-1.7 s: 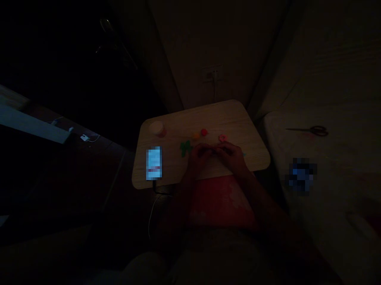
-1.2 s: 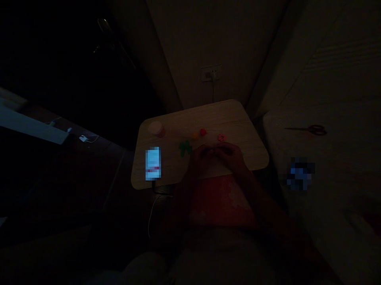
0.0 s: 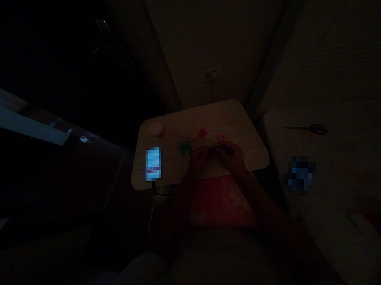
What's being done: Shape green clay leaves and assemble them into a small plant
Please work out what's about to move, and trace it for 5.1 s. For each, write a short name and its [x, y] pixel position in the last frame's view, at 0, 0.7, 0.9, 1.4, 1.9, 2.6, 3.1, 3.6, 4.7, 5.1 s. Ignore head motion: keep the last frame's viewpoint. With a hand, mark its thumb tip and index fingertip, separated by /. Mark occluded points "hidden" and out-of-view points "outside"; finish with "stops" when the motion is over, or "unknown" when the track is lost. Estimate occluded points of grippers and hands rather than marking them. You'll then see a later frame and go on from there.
left hand: [209, 149]/[212, 152] [216, 152]/[213, 153] [214, 152]/[210, 153] [216, 154]/[215, 150] [215, 154]/[214, 148] [212, 152]/[212, 157] [211, 150]/[211, 154] [211, 150]/[209, 160] [209, 150]/[212, 147] [215, 153]/[216, 150]
right hand: [215, 150]/[216, 148] [212, 152]/[213, 149] [211, 152]/[213, 149] [214, 150]/[217, 148] [213, 151]/[211, 150] [210, 155]/[208, 155] [212, 153]/[211, 147] [211, 155]/[211, 156] [212, 153]/[213, 151] [214, 152]/[216, 147]

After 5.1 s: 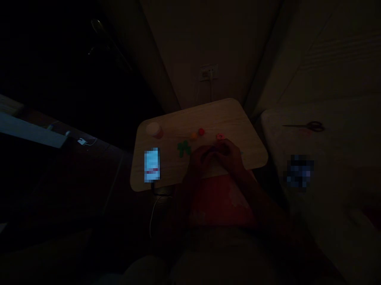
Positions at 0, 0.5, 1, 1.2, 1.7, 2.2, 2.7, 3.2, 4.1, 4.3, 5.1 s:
left hand: [214, 153]/[215, 149] [216, 154]/[214, 148] [215, 153]/[212, 149] [213, 152]/[212, 151] [209, 149]/[204, 145] [203, 146]/[203, 144] [211, 152]/[203, 143] [215, 154]/[205, 152] [210, 151]/[206, 148] [212, 152]/[209, 146] [209, 152]/[211, 152]
right hand: [213, 151]/[214, 146] [214, 150]/[216, 143] [213, 150]/[212, 147] [212, 151]/[213, 149] [213, 150]/[214, 148] [214, 148]/[214, 147] [212, 150]/[213, 150] [211, 153]/[210, 150] [209, 153]/[211, 148] [210, 153]/[211, 152] [209, 153]/[211, 158]

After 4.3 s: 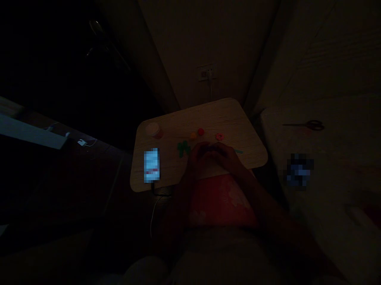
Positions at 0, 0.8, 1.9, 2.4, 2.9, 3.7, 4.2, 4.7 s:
left hand: [211, 152]/[209, 145] [209, 152]/[211, 152] [208, 150]/[206, 155] [211, 151]/[208, 152] [213, 151]/[212, 149] [210, 152]/[203, 149] [210, 150]/[207, 156] [210, 151]/[208, 157]
right hand: [210, 152]/[211, 152] [209, 152]/[211, 158] [213, 150]/[211, 146] [213, 151]/[212, 151] [214, 150]/[208, 145] [207, 158]/[208, 151] [209, 153]/[211, 154] [207, 156]/[211, 160]

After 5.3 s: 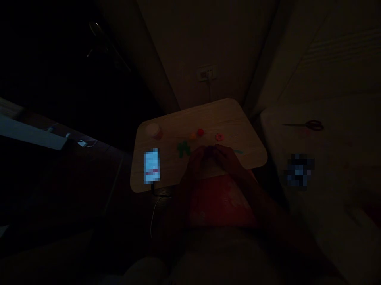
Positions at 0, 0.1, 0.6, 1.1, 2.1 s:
left hand: [204, 148]/[209, 153] [201, 148]/[207, 152] [211, 151]/[209, 156] [206, 147]/[206, 152] [213, 157]/[213, 142]
right hand: [212, 152]/[215, 158] [212, 152]/[214, 158] [213, 155]/[215, 160] [210, 157]/[213, 156] [209, 153]/[212, 148]

